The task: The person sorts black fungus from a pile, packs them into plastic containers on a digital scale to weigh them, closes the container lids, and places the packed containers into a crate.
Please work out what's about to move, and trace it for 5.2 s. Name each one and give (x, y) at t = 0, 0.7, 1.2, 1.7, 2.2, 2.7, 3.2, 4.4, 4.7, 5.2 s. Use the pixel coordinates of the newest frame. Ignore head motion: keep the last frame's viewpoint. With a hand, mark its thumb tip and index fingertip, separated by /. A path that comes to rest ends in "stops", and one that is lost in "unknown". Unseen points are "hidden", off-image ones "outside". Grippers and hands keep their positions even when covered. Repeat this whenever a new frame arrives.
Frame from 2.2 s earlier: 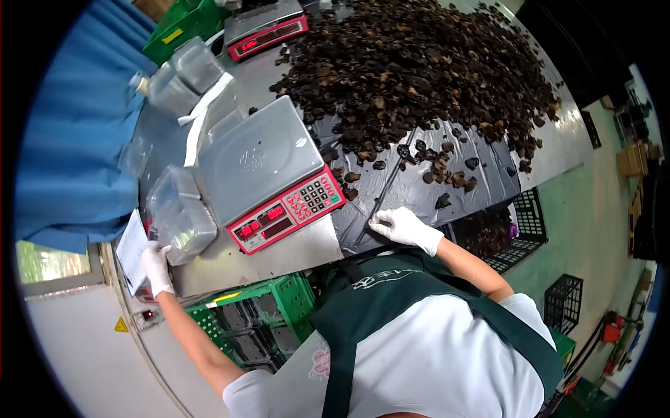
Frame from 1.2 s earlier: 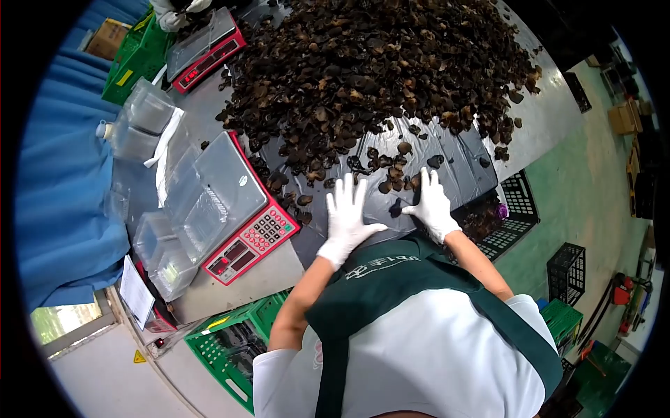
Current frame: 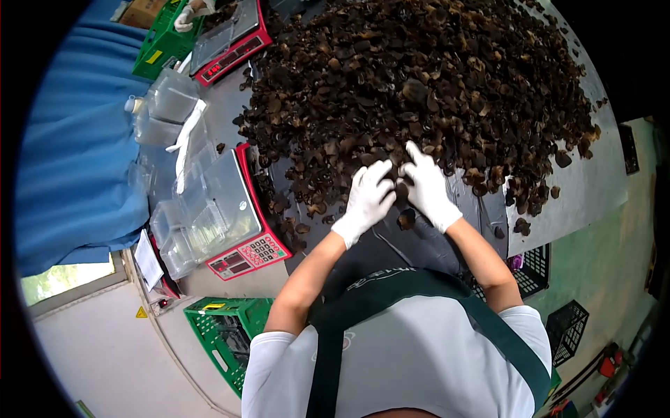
handful of black fungus: hidden hidden hidden hidden (381, 234) (385, 234) (333, 229) (207, 228) (209, 234) (209, 234)
handful of black fungus: hidden hidden hidden hidden hidden hidden hidden (334, 264) (334, 264) (365, 255)
left hand: (393, 193)/(389, 184) (382, 193)/(365, 162) (371, 253)/(370, 245) (374, 251)/(367, 224) (371, 268)/(361, 231) (394, 253)/(400, 223) (340, 222)/(338, 218) (207, 219)/(188, 217) (341, 249)/(321, 218) (380, 269)/(379, 232)
right hand: (402, 183)/(404, 172) (394, 159)/(402, 129) (399, 257)/(395, 241) (380, 246)/(379, 223) (413, 244)/(420, 211) (394, 246)/(397, 231) (437, 229)/(444, 210) (379, 214)/(383, 187) (364, 256)/(359, 234) (400, 252)/(404, 217)

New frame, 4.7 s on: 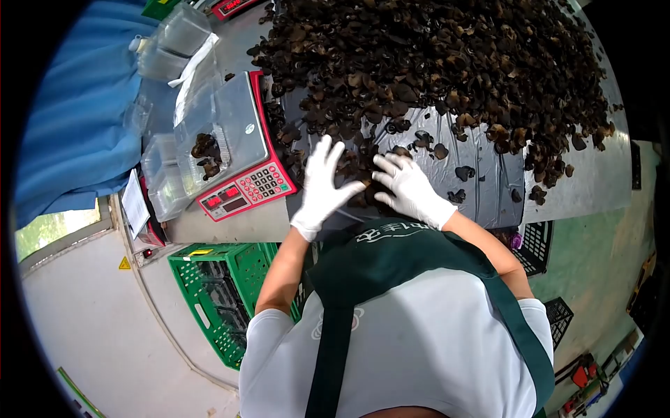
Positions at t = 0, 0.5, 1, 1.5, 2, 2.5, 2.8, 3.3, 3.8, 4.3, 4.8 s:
handful of black fungus: (361, 172) (393, 182) (398, 178) (332, 153) (180, 151) (204, 148) stops
handful of black fungus: hidden hidden hidden hidden hidden (363, 182) (370, 182) (323, 170) (318, 151) (339, 156) (355, 158)
left hand: (356, 185)/(338, 147) (395, 215)/(400, 170) (388, 187)/(400, 168) (341, 137)/(339, 137) (190, 145)/(182, 143) (308, 149)/(290, 124) (380, 211)/(379, 182) (330, 162)/(329, 158) (324, 143)/(321, 137) (332, 140)/(339, 131) (332, 139)/(358, 123)
right hand: (380, 196)/(377, 171) (416, 199)/(426, 160) (423, 191)/(431, 160) (420, 186)/(426, 159) (416, 184)/(420, 159) (416, 183)/(420, 160) (416, 183)/(419, 163) (351, 137)/(351, 126) (457, 198)/(458, 198) (422, 124)/(419, 113) (380, 147)/(374, 130)

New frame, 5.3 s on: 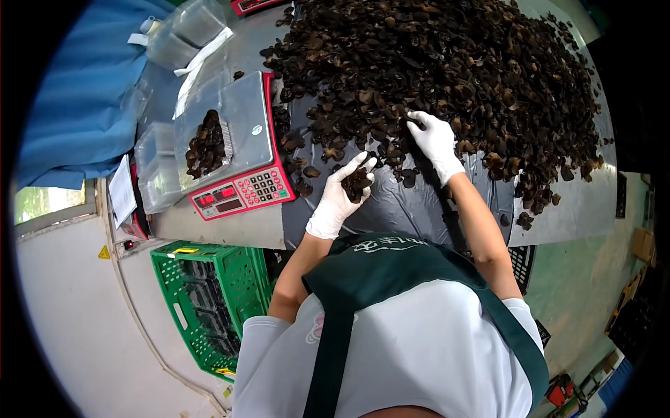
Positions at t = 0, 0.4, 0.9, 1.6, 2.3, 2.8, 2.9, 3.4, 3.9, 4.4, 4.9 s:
handful of black fungus: (356, 182) (379, 189) (349, 172) (202, 148) stops
handful of black fungus: hidden hidden hidden hidden hidden hidden hidden (356, 171) (375, 178) (347, 181) (345, 177)
left hand: (353, 163)/(365, 153) (378, 166)/(397, 164) (341, 160)/(346, 148) (239, 119)/(221, 106) (343, 144)/(342, 137) (302, 155)/(300, 150) (312, 148)/(303, 138) (353, 169)/(348, 165) (374, 197)/(373, 178) (350, 175)/(348, 169) (323, 163)/(343, 148)
right hand: (409, 125)/(412, 115) (414, 146)/(410, 143) (402, 161)/(401, 147) (396, 172)/(394, 162) (404, 173)/(400, 162) (390, 166)/(389, 157) (382, 154)/(384, 139) (381, 165)/(377, 151) (392, 190)/(390, 174) (385, 184)/(383, 165) (368, 167)/(371, 148)

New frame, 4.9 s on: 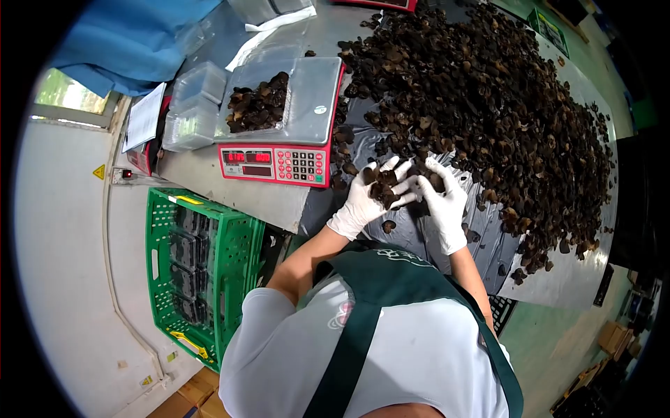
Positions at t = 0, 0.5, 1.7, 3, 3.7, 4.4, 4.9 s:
handful of black fungus: (381, 185) (390, 185) (253, 107) stops
brownish piece of black fungus: hidden hidden hidden (231, 96) (213, 93) (215, 89) hidden
dark piece of black fungus: hidden hidden hidden hidden (234, 89) (242, 71) hidden
left hand: (373, 164)/(397, 157) (377, 161)/(393, 162) (184, 119)/(194, 112) (225, 103)/(227, 93) (205, 94)/(215, 91) (207, 89)/(216, 86) (271, 116)/(268, 94)
right hand: (417, 182)/(425, 167) (424, 186)/(428, 170) (414, 204)/(414, 194) (263, 126)/(260, 106) (231, 98)/(233, 85) (241, 71)/(242, 72) (271, 107)/(266, 108)

